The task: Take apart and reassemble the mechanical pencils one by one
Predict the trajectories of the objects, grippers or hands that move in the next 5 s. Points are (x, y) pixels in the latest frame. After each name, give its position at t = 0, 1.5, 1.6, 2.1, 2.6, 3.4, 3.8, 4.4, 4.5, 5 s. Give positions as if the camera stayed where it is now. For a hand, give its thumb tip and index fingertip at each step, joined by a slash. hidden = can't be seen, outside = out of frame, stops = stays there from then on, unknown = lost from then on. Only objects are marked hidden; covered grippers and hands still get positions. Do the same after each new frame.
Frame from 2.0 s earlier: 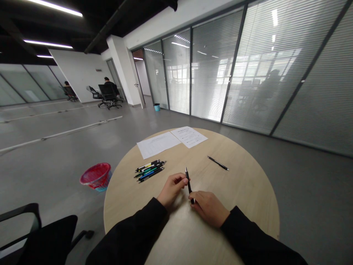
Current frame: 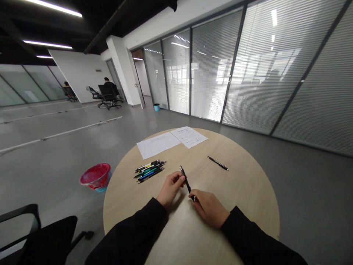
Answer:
black mechanical pencil: (188, 183) (215, 165) stops
left hand: (187, 177)/(186, 182) (188, 182)/(186, 179) (188, 182)/(187, 179) (187, 182)/(186, 180) (187, 184)/(186, 182) (187, 186)/(187, 185) (176, 180)/(178, 179) (158, 169)/(157, 166) stops
right hand: (195, 203)/(190, 199) (225, 172)/(224, 175) (226, 172)/(225, 175) (226, 171)/(224, 173) (227, 171)/(225, 172) (225, 174)/(223, 169) (220, 179)/(219, 181) stops

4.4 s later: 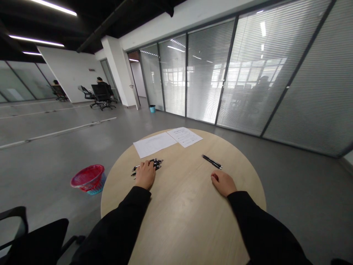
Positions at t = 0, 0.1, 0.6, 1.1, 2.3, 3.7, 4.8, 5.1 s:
green and black mechanical pencil: (146, 168) (146, 168) (146, 168) (146, 168) (170, 165) (190, 173) stops
left hand: (155, 167)/(154, 164) (155, 167)/(154, 165) (155, 166)/(155, 166) (154, 167)/(156, 167) (170, 167)/(170, 165) (180, 175)/(179, 174) stops
right hand: (214, 177)/(213, 179) (213, 177)/(213, 179) (212, 176)/(213, 179) (212, 176)/(213, 179) (208, 178)/(206, 178) (201, 173)/(201, 172) stops

